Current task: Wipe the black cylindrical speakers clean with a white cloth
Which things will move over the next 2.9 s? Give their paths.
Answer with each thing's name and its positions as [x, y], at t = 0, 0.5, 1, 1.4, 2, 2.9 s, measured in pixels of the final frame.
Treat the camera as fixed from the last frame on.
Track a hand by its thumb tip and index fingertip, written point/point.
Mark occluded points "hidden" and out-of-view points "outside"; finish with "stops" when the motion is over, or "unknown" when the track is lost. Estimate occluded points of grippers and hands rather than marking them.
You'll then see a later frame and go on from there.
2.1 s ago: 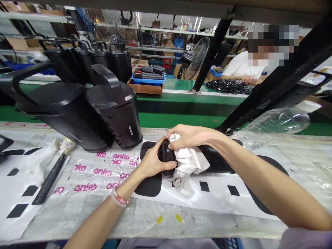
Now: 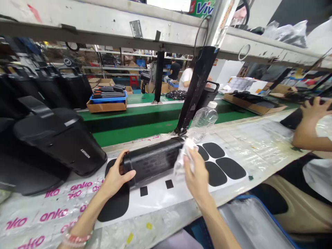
black cylindrical speaker with handle: [155, 160] [158, 166] [163, 167] [166, 174] [169, 174] [141, 168]
white cloth: [185, 156] [185, 150] [199, 164] [205, 171] [207, 159] [167, 153]
left hand: [135, 169]/[129, 151] [137, 186]/[135, 159] [135, 190]/[141, 171] [140, 205]/[130, 162] [137, 207]/[128, 166] [153, 176]/[134, 137]
right hand: [181, 164]/[178, 154] [176, 158]/[174, 145] [203, 150]/[198, 151] [199, 153]/[199, 157] [207, 145]/[206, 151] [153, 156]/[148, 138]

